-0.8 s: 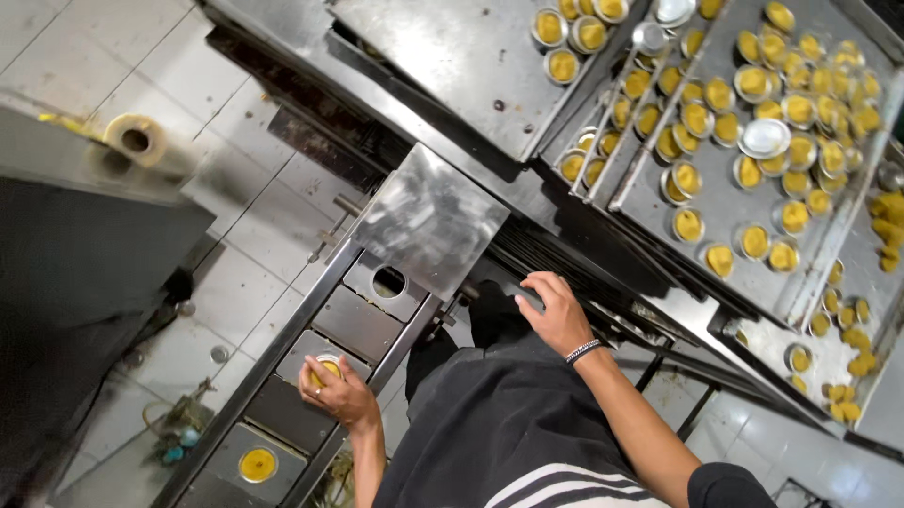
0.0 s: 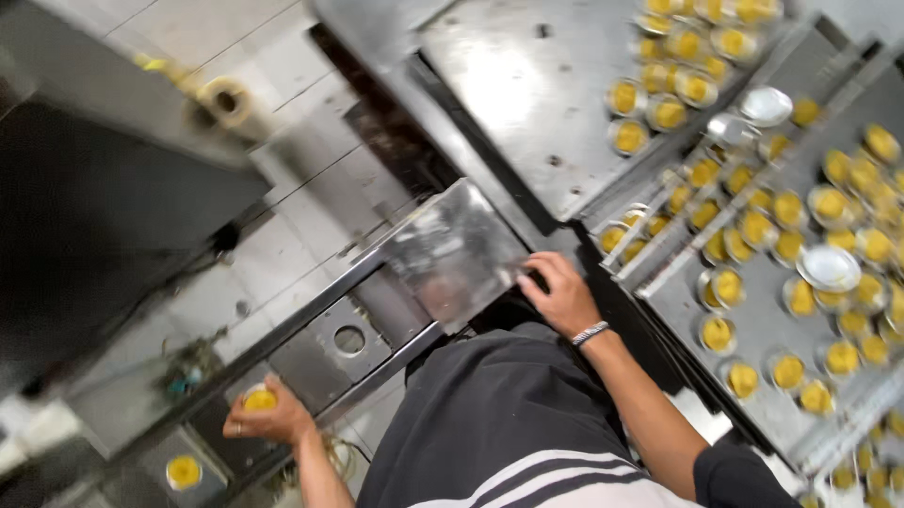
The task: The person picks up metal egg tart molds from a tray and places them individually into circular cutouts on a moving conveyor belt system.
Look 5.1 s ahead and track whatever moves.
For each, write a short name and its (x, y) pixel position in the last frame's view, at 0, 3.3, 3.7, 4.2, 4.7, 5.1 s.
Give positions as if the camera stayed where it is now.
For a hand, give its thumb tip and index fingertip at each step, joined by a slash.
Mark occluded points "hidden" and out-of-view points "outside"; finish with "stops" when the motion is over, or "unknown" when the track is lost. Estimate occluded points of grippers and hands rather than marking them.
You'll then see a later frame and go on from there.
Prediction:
stack of metal egg tart molds: hidden hidden hidden hidden (602, 19) (530, 7)
stack of metal egg tart molds: hidden (734, 28) (713, 47) (640, 27) outside outside
left hand: (264, 382)/(242, 403) (549, 213)/(515, 170) (613, 108)/(631, 54) (616, 102)/(648, 57) (622, 62)/outside (529, 27)/outside
right hand: (524, 285)/(527, 273) (658, 15)/(630, 9) (693, 74)/(695, 39) (641, 60)/(614, 26) outside outside

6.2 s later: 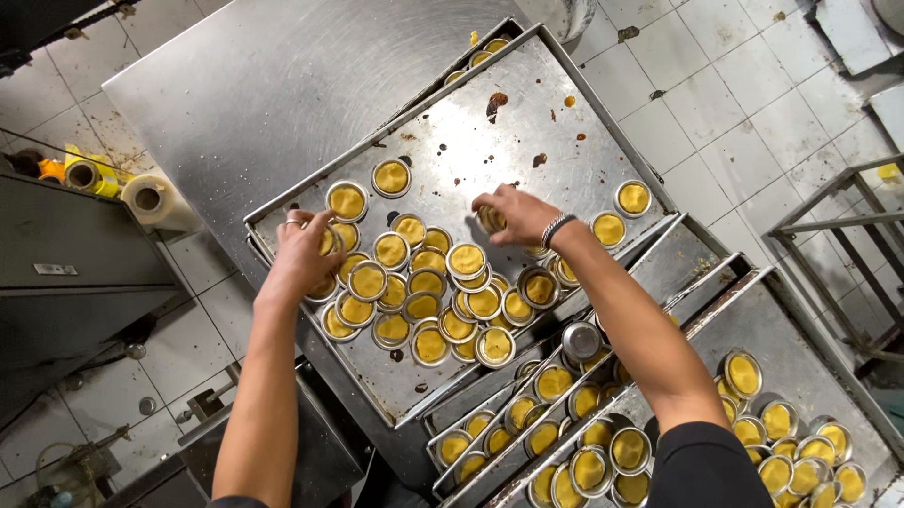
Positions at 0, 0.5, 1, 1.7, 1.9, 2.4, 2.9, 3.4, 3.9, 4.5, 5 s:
stack of metal egg tart molds: (325, 241) (319, 229) (324, 201) (368, 274) (341, 257) (332, 244) (391, 245) (367, 235) (270, 446) outside outside
stack of metal egg tart molds: (492, 217) (465, 262) (462, 264) (460, 258) (479, 243) (377, 183) (415, 165) (515, 178) (477, 177) (546, 248) (446, 356)
left hand: (343, 269)/(334, 220) (341, 251)/(323, 207) (352, 224)/(316, 186) (378, 303)/(362, 265) (367, 284)/(345, 242) (354, 266)/(336, 235) (396, 276)/(404, 227) (395, 257)/(367, 225) (240, 449)/(284, 396) outside outside
right hand: (494, 247)/(475, 214) (466, 298)/(463, 251) (448, 303)/(463, 251) (459, 287)/(465, 245) (466, 273)/(485, 230) (374, 218)/(370, 170) (419, 207)/(414, 155) (509, 210)/(524, 167) (478, 208)/(487, 161) (558, 279)/(544, 227) (462, 361)/(436, 342)

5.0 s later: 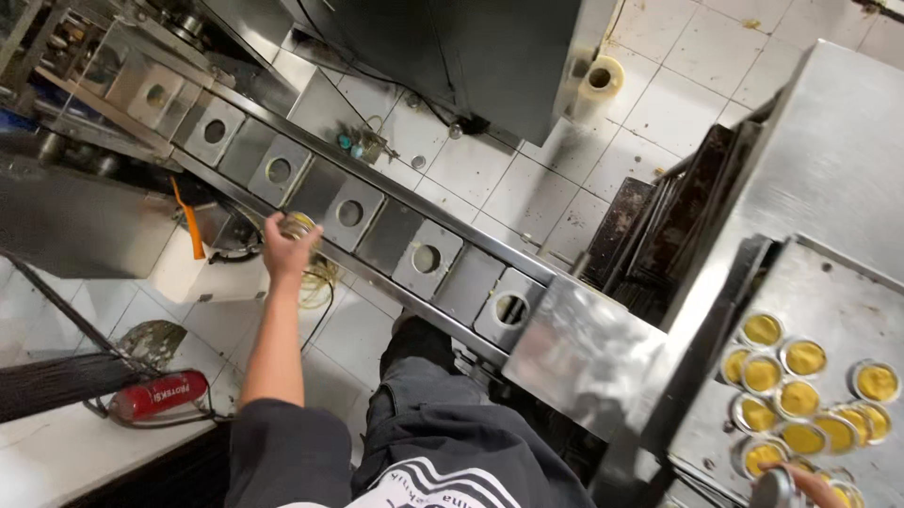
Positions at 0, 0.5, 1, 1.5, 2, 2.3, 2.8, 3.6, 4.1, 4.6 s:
stack of metal egg tart molds: (297, 227) (249, 164) (219, 141) (261, 166) (286, 196) (272, 185) (295, 203) (294, 196) (289, 194) (288, 191)
stack of metal egg tart molds: (777, 491) (517, 382) (427, 313) (363, 237) (314, 197) (357, 211) (323, 203) (390, 238) (401, 256) (432, 271)
left hand: (319, 234)/(285, 223) (257, 180)/(253, 153) (232, 158)/(216, 129) (271, 184)/(260, 154) (288, 217)/(295, 187) (279, 204)/(279, 175) (303, 222)/(309, 191) (306, 216)/(308, 186) (300, 215)/(302, 184) (300, 209)/(306, 180)
right hand: (767, 504)/(760, 463) (493, 389)/(510, 362) (396, 321)/(431, 300) (346, 264)/(364, 229) (316, 213)/(322, 184) (340, 235)/(367, 202) (307, 224)/(329, 192) (366, 240)/(399, 227) (379, 257)/(407, 246) (410, 265)/(436, 262)

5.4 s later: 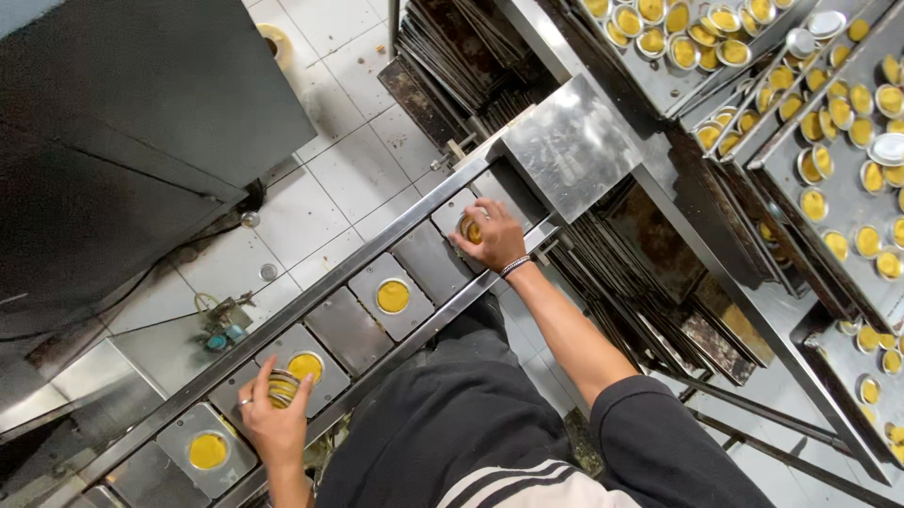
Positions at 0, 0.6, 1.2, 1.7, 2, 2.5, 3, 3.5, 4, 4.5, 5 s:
stack of metal egg tart molds: (281, 389) (277, 390) (283, 391) (285, 389) (282, 390) (324, 341) (500, 226) (460, 245) (519, 199) (497, 222) (493, 233)
stack of metal egg tart molds: (473, 226) (458, 258) (474, 231) (460, 266) (499, 200) (471, 235) hidden hidden hidden hidden hidden
left hand: (310, 385)/(275, 364) (304, 382)/(267, 364) (309, 385)/(272, 362) (312, 384)/(279, 359) (311, 384)/(274, 361) (349, 345)/(315, 313) (506, 251)/(513, 206) (470, 260)/(465, 227) (534, 209)/(513, 173) (518, 230)/(486, 211) (515, 247)/(487, 217)
right hand: (452, 242)/(469, 218) (439, 265)/(454, 253) (452, 247)/(462, 217) (445, 268)/(459, 267) (481, 195)/(491, 200) (445, 267)/(452, 228) (548, 377)/(561, 372) (589, 411)/(586, 421) (666, 364)/(658, 367) (642, 332)/(638, 336) (702, 172)/(695, 166)

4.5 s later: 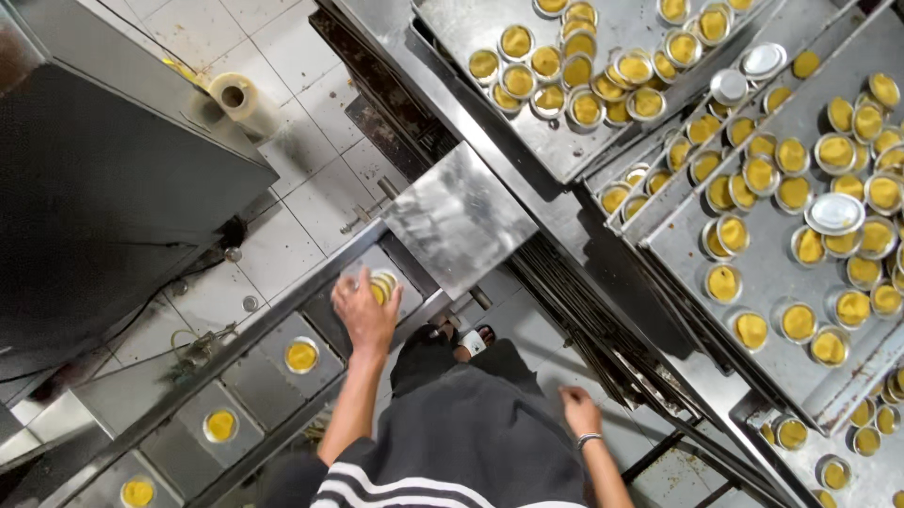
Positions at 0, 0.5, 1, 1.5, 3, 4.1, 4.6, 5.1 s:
stack of metal egg tart molds: (380, 286) (370, 301) (387, 282) (361, 303) (389, 271) (356, 298) (271, 453) (271, 453)
stack of metal egg tart molds: (549, 99) (549, 99) (550, 96) (522, 86) (513, 61) outside (573, 76) (523, 71)
left hand: (403, 294)/(370, 276) (396, 313)/(362, 286) (416, 289)/(390, 265) (391, 302)/(353, 293) (405, 256)/(374, 248) (360, 289)/(329, 290) (348, 309)/(320, 324) (321, 362)/(301, 365)
right hand: (558, 389)/(558, 390) (558, 249)/(552, 241) (553, 106)/(548, 82) (539, 103)/(506, 77) (521, 82)/(502, 48) (548, 1)/outside (560, 87)/(585, 48) (519, 86)/(523, 54)

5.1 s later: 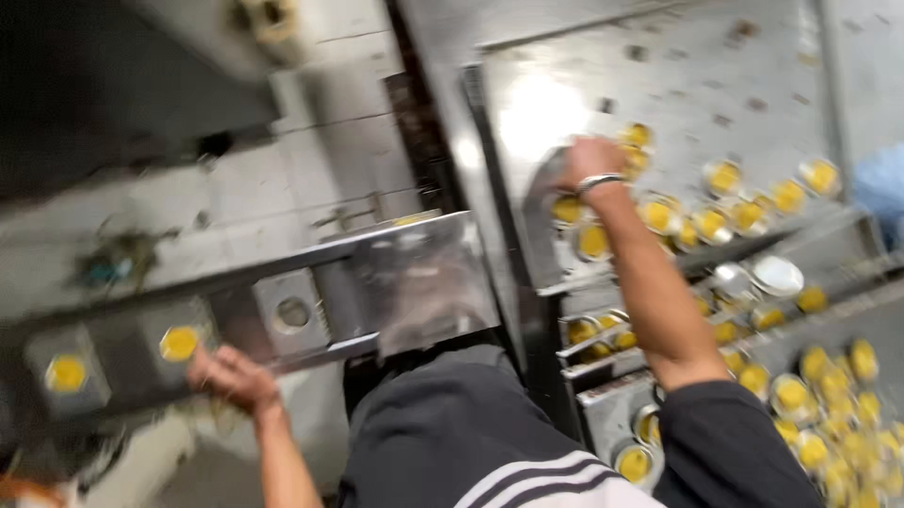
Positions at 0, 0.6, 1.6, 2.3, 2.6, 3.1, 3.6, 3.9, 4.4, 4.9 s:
stack of metal egg tart molds: (568, 172) (284, 306) (261, 321) (308, 303) (278, 314) (325, 298) (301, 324) (328, 318) (337, 314) (333, 337)
left hand: (219, 360)/(198, 351) (205, 359)/(193, 343) (147, 366)/(117, 344) (197, 350)/(190, 318) (190, 351)/(167, 320) (235, 351)/(233, 319) (193, 356)/(166, 320) (177, 344)/(145, 312) (181, 358)/(158, 327) (281, 339)/(285, 306)
right hand: (555, 188)/(575, 160) (279, 347)/(266, 289) (256, 338)/(269, 308) (288, 314)/(314, 287) (259, 327)/(279, 297) (300, 298)/(334, 286) (280, 337)/(311, 311) (305, 326)/(340, 308) (320, 316)/(334, 298) (311, 325)/(343, 322)

